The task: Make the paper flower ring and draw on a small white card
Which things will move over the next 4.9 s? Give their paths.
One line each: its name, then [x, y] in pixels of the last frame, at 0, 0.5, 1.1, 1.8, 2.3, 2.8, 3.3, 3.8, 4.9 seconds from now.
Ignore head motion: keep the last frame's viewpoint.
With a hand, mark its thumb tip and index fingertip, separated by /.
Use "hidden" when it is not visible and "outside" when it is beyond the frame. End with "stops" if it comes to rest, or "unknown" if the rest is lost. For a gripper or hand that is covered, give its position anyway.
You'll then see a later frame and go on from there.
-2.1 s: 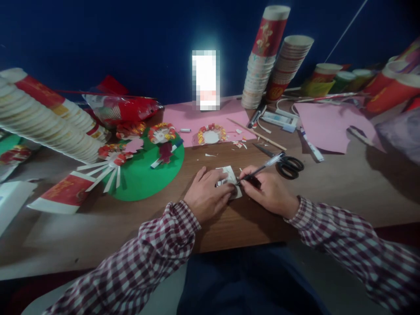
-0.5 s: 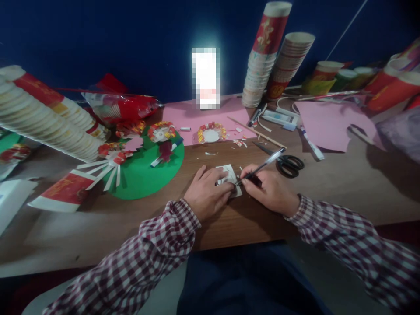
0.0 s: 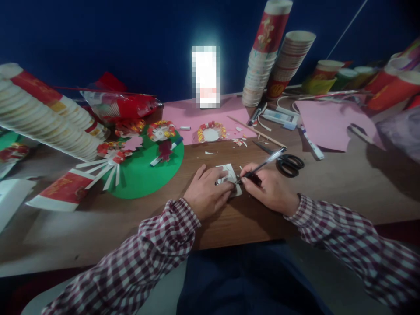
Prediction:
black and clear pen: [261, 166] [262, 166] [264, 164] [280, 167] [270, 171] [265, 174] [265, 175] [264, 175] [272, 170]
right hand: [244, 180]/[241, 179] [244, 180]/[240, 178] [245, 178]/[242, 178] [252, 179]/[251, 176] [243, 181]/[244, 181] [240, 184]/[242, 184] [240, 184]/[240, 184] [240, 185]/[241, 184] [246, 180]/[248, 182]

